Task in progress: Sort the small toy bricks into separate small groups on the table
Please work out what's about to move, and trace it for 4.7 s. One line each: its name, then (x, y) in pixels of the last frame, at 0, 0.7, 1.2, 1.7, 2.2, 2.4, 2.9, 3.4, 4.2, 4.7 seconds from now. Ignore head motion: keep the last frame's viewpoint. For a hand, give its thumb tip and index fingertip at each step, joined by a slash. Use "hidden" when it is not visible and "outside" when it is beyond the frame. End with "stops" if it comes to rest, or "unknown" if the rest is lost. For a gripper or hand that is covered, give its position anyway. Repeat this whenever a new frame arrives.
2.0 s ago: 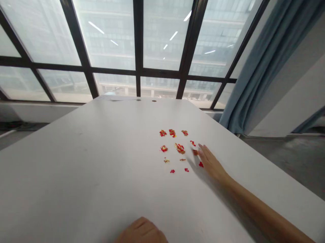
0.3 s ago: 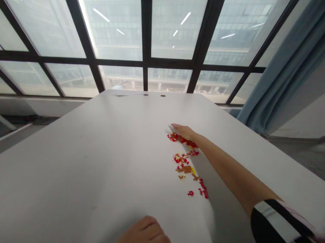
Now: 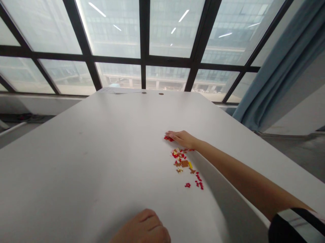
pile of small red and yellow toy bricks: (183, 159) (182, 160) (182, 152) (180, 155) (173, 157) (172, 157) (163, 151) (155, 146) (156, 146) (162, 152)
right hand: (169, 135)/(164, 137) (164, 141)/(161, 141) (197, 139)/(197, 134) (167, 138)/(167, 133) (171, 135)/(167, 134) (190, 162)/(186, 149) (161, 159)/(170, 143) (152, 150)/(154, 140) (156, 150)/(158, 150) (172, 140)/(170, 141)

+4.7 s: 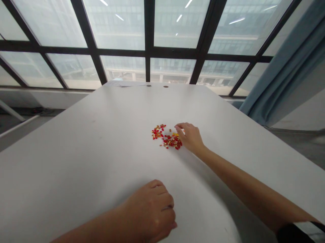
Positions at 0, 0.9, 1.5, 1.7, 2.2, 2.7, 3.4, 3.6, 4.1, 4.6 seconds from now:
pile of small red and yellow toy bricks: (168, 138) (157, 134) (161, 136) (165, 139) (165, 139) (166, 139) (168, 139) (167, 138) (153, 138) hidden
left hand: (174, 223)/(167, 221) (173, 228)/(165, 222) (173, 226)/(165, 222) (173, 226)/(165, 222) (173, 223)/(166, 220) (176, 218)/(175, 214) (190, 185)/(188, 167) (174, 170)/(171, 153) (146, 174)/(140, 157) (140, 175)/(134, 158)
right hand: (177, 127)/(175, 129) (153, 136)/(152, 131) (160, 132)/(160, 136) (169, 130)/(168, 134) (172, 119)/(168, 125) (173, 122)/(173, 127) (188, 125)/(188, 127) (179, 128)/(181, 125) (153, 133)/(156, 129) unknown

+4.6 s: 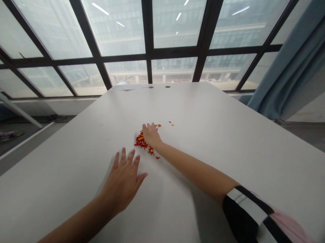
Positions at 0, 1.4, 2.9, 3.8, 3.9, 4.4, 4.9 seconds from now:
pile of small red and yellow toy bricks: hidden (142, 138) (140, 132) stops
left hand: (145, 172)/(139, 157) (172, 152)/(168, 139) (150, 133)/(153, 129) (149, 131)/(151, 130) (149, 131)/(151, 131) (147, 131)/(151, 131) (143, 126)/(145, 125)

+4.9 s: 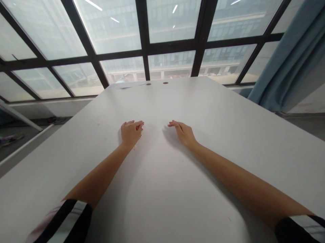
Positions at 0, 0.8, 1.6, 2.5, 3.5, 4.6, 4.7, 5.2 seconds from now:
left hand: (141, 125)/(143, 123) (131, 117)/(134, 124) unknown

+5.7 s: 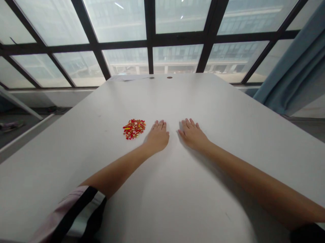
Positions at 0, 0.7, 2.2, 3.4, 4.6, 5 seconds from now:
pile of small red and yellow toy bricks: (134, 129) (134, 129) (134, 129) (136, 130) (161, 136) (165, 136)
left hand: (167, 132)/(165, 123) (168, 131)/(164, 121) (168, 132)/(164, 121) (141, 130)/(138, 116) (141, 125)/(141, 123) (161, 134)/(154, 125)
right hand: (178, 130)/(181, 122) (177, 130)/(181, 121) (177, 131)/(181, 121) (191, 123)/(184, 122) (197, 127)/(189, 126) (196, 129)/(188, 127)

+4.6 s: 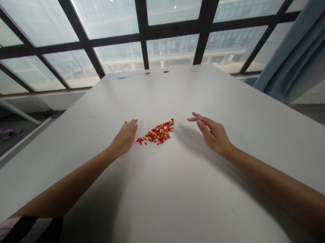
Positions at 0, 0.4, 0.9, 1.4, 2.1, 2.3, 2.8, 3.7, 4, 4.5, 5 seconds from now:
pile of small red and yellow toy bricks: (159, 133) (164, 132) (167, 132) (164, 135) (166, 136) (166, 136) (167, 136) (163, 130) stops
left hand: (137, 123)/(138, 121) (159, 130)/(152, 121) (167, 121)/(168, 118) (171, 118)/(171, 121) (174, 123)/(175, 122) (176, 126)/(180, 121) (176, 129)/(179, 127) (156, 143)/(152, 117) (154, 141)/(153, 122) (149, 139)/(150, 125) (151, 134)/(152, 124)
right hand: (197, 121)/(188, 120) (196, 122)/(187, 121) (199, 121)/(188, 121) (199, 122)/(188, 123) (198, 123)/(188, 123) (198, 122)/(188, 123) (198, 122)/(188, 123) (175, 123)/(170, 124) (173, 124)/(169, 124) (173, 122)/(169, 123) (171, 126)/(166, 127)

